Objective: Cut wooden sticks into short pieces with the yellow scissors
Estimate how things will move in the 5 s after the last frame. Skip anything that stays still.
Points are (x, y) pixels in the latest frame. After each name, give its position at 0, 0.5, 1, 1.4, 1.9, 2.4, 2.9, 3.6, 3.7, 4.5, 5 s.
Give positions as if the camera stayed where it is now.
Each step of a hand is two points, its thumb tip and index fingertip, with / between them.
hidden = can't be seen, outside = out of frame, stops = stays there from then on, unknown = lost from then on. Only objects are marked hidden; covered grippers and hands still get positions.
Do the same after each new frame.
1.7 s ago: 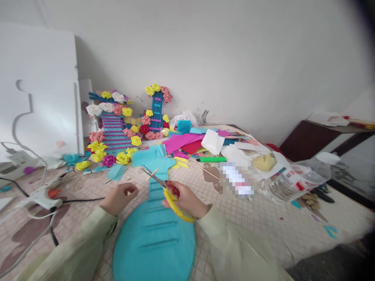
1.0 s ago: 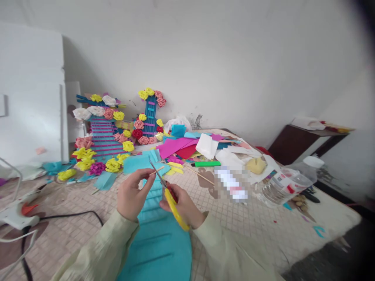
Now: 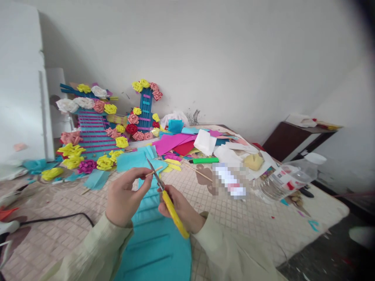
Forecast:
left hand: (151, 176)/(152, 173) (152, 177)/(153, 175) (153, 177)/(155, 177) (156, 179)/(155, 173) (154, 180)/(155, 181) (155, 179)/(154, 178) (153, 182)/(156, 179) (150, 181)/(156, 180) (151, 181)/(156, 179) (153, 181)/(157, 180) (156, 182)/(158, 180)
right hand: (155, 207)/(157, 196) (153, 206)/(160, 199) (153, 208)/(161, 197) (156, 210)/(164, 198) (162, 217)/(166, 202) (160, 218)/(168, 202) (155, 215)/(161, 201) (154, 216)/(158, 200) (154, 217)/(158, 200) (155, 212)/(161, 203) (161, 220)/(170, 205)

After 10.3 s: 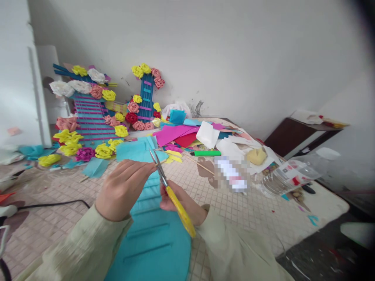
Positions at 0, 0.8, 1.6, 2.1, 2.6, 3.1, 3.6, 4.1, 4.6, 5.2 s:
right hand: (155, 205)/(165, 196) (162, 211)/(168, 200) (157, 207)/(167, 198) (160, 214)/(169, 200) (155, 210)/(164, 199) (160, 212)/(168, 200) (157, 211)/(170, 197) (155, 207)/(167, 197) (157, 208)/(167, 197) (166, 210)/(172, 196)

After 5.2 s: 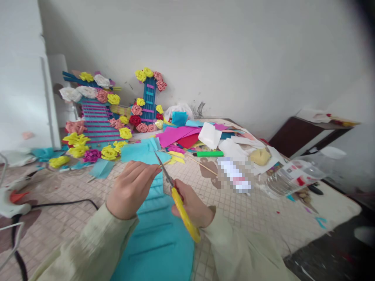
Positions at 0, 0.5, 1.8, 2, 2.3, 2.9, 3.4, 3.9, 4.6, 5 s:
short wooden stick: (163, 164) (166, 171) (169, 176) (172, 181) (172, 184) (161, 170) (163, 168) stops
left hand: (158, 172)/(160, 172) (158, 177)/(162, 179) (159, 181)/(164, 182) (159, 188)/(166, 184) (160, 188)/(168, 186) (160, 177)/(160, 178) (160, 176)/(156, 178) (160, 173)/(155, 182) stops
right hand: (169, 210)/(174, 196) (168, 197)/(175, 182) (173, 203)/(177, 185) (177, 201)/(183, 186) (175, 201)/(180, 184) (162, 213)/(172, 197) (160, 208)/(168, 198) (161, 207)/(166, 199) (164, 209)/(166, 199) (161, 205)/(166, 198)

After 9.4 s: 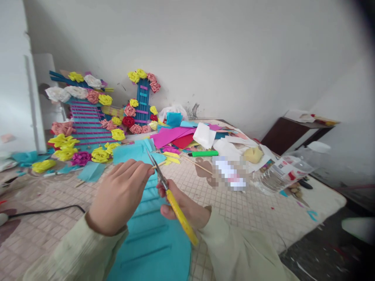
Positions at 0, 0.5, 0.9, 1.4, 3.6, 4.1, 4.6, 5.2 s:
left hand: (152, 173)/(150, 179) (155, 177)/(152, 183) (150, 177)/(152, 181) (158, 175)/(152, 178) (152, 174)/(149, 184) (152, 175)/(146, 186) (154, 176)/(150, 185) (157, 175)/(152, 185)

